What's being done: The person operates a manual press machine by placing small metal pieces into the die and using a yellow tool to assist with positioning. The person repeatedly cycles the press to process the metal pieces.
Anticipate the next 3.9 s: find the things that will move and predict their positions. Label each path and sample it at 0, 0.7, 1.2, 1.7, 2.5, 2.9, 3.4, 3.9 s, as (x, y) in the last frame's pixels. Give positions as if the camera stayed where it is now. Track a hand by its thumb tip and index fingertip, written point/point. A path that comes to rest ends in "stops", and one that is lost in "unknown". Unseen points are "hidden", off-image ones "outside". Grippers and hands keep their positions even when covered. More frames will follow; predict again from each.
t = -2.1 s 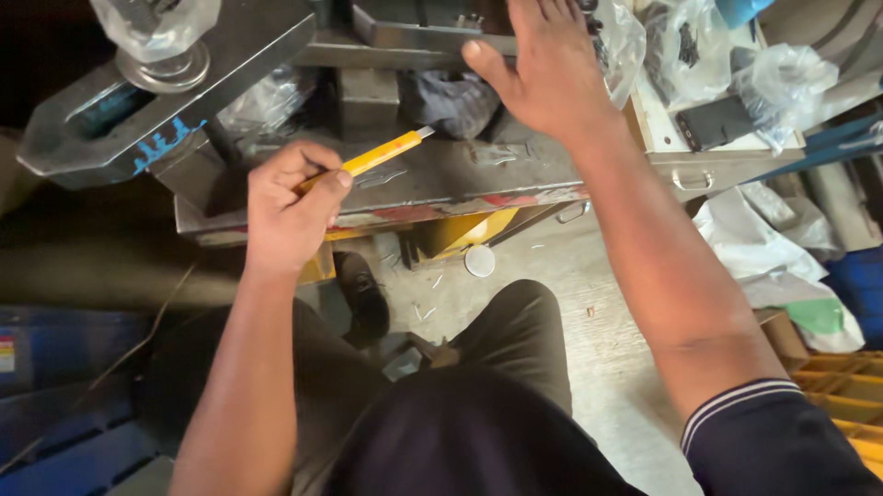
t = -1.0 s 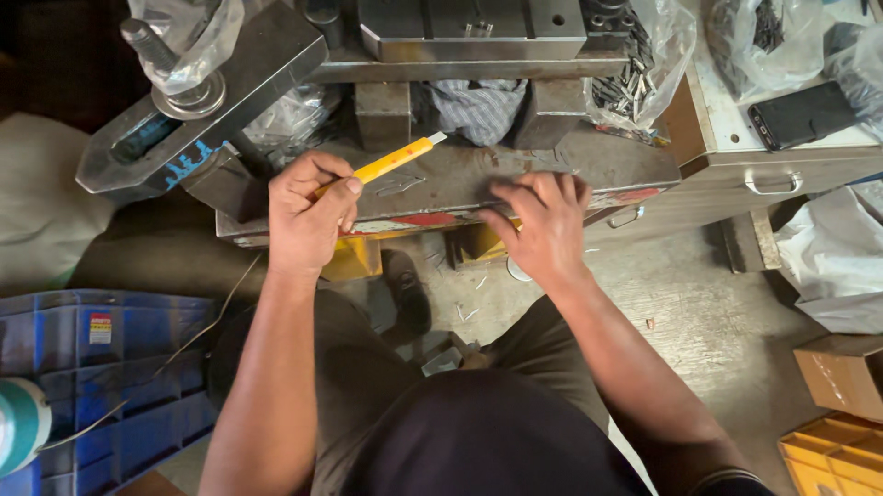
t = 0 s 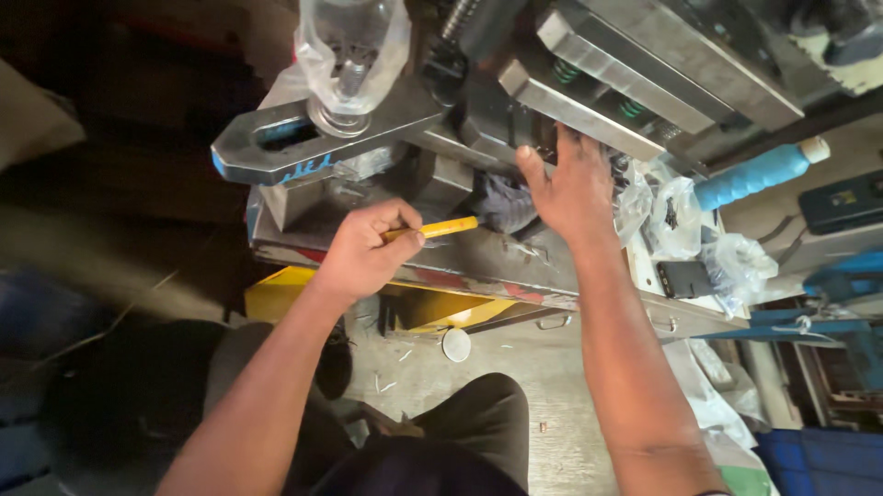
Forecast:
right hand: (521, 153)/(562, 114) (529, 147)/(561, 108) (531, 152)/(561, 110) (531, 155)/(564, 113) (527, 161)/(571, 117) (520, 169)/(568, 116) (537, 155)/(582, 107) (533, 169)/(575, 122)

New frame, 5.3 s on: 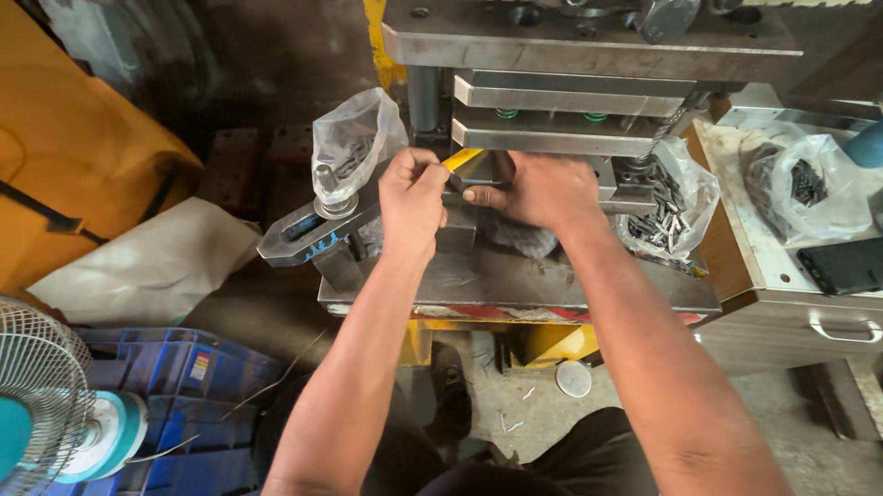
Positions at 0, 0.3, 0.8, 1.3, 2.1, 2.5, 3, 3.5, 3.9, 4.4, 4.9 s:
yellow utility knife: (457, 161) (431, 185) (473, 166) (477, 167) (447, 206) (432, 384) (418, 408) (430, 406) stops
left hand: (441, 166)/(440, 165) (415, 208)/(412, 208) (449, 182)/(448, 179) (458, 181)/(455, 181) (432, 242)/(429, 244) (414, 392)/(412, 392) (404, 403)/(404, 405) (413, 404)/(411, 406) stops
right hand: (464, 202)/(498, 148) (469, 201)/(488, 152) (478, 203)/(506, 152) (473, 205)/(509, 138) (479, 198)/(499, 139) (478, 193)/(477, 181) (392, 157)/(382, 139) (479, 200)/(501, 128) (477, 195)/(467, 165) (485, 187)/(491, 166) (497, 190)/(513, 122)

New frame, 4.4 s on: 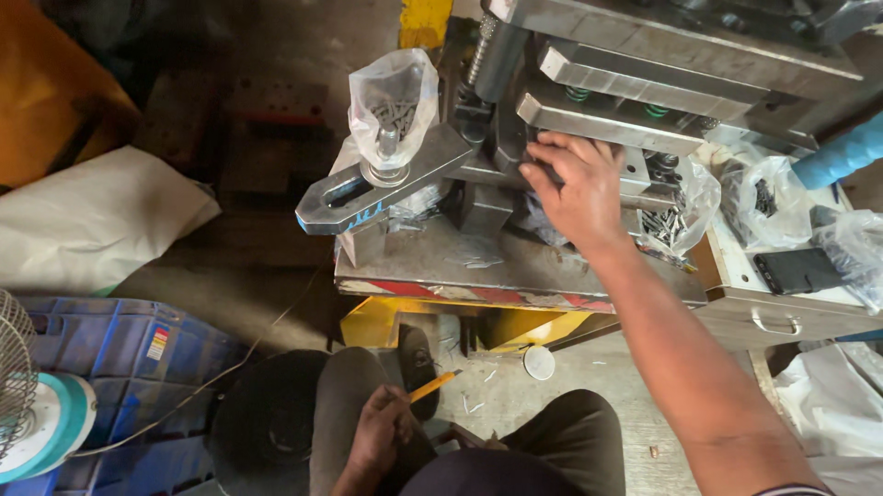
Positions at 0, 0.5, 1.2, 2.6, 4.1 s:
yellow utility knife: (428, 389) (427, 388) (425, 389) (458, 221) (454, 231)
left hand: (408, 388)/(408, 389) (408, 389)/(408, 388) (408, 389)/(407, 387) (431, 241)/(428, 236) (435, 250)/(433, 244)
right hand: (522, 171)/(532, 149) (527, 175)/(546, 107) (523, 178)/(545, 103) (482, 262)/(490, 245) (562, 218)/(576, 192)

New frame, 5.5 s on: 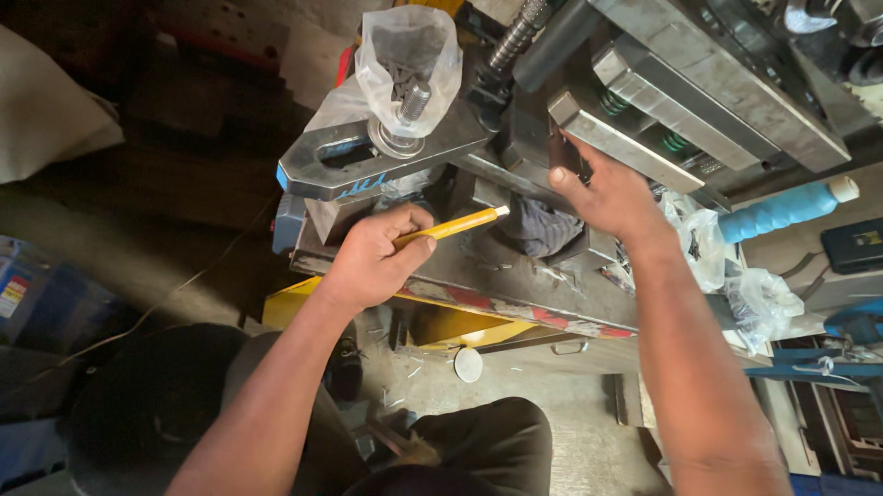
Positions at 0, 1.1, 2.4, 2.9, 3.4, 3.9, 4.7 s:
yellow utility knife: (453, 227) (454, 229) (426, 230) (417, 218) (408, 207) (448, 190) (490, 141)
left hand: (432, 245)/(432, 242) (431, 249)/(431, 245) (393, 240)/(394, 234) unknown
right hand: (553, 177)/(567, 129) (534, 191)/(577, 121) (523, 287)/(522, 292) (507, 294)/(505, 302) (503, 291)/(505, 299) (516, 300)/(521, 303) (516, 301)/(521, 303)

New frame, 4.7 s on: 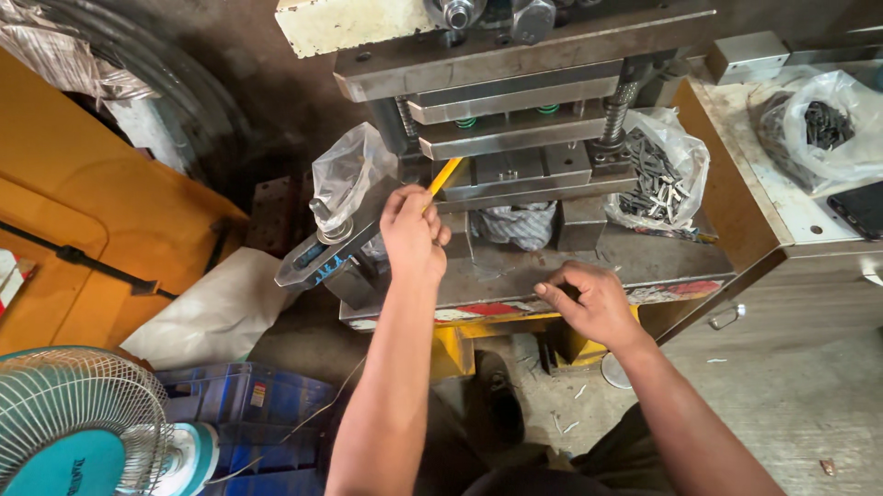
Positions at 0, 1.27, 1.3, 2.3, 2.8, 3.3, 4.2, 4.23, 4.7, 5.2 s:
yellow utility knife: (443, 176) (454, 176) (454, 176) (431, 258) (444, 245) (448, 248) (452, 255) (453, 255) (448, 257) (446, 263)
left hand: (425, 196)/(420, 192) (433, 191)/(429, 188) (434, 192)/(430, 189) (408, 278)/(406, 277) (434, 251)/(435, 252) (438, 259)/(440, 249) (438, 273)/(436, 272) (438, 273)/(436, 272) (436, 272)/(434, 272) (431, 280)/(427, 278)
right hand: (539, 288)/(551, 288) (536, 290)/(550, 289) (536, 290)/(550, 289) (502, 253)/(508, 222) unknown

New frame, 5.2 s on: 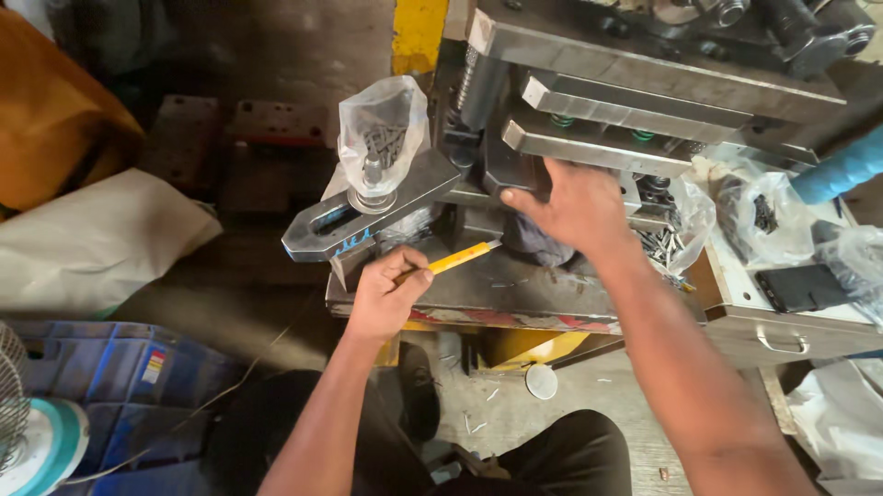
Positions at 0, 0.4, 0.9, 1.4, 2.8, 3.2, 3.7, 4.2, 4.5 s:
left hand: (429, 275)/(427, 272) (426, 274)/(424, 272) (429, 273)/(426, 272) (435, 275)/(433, 274) (438, 281)/(436, 282) (440, 280)/(438, 280) (426, 275)/(421, 274) (417, 272)/(412, 269) (414, 273)/(409, 267)
right hand: (504, 197)/(535, 135) (507, 199)/(516, 165) (517, 191)/(522, 184) (507, 200)/(529, 141) (539, 201)/(559, 125) (532, 198)/(550, 129) (552, 269)/(555, 260) (501, 282)/(506, 273) (501, 280)/(504, 276)

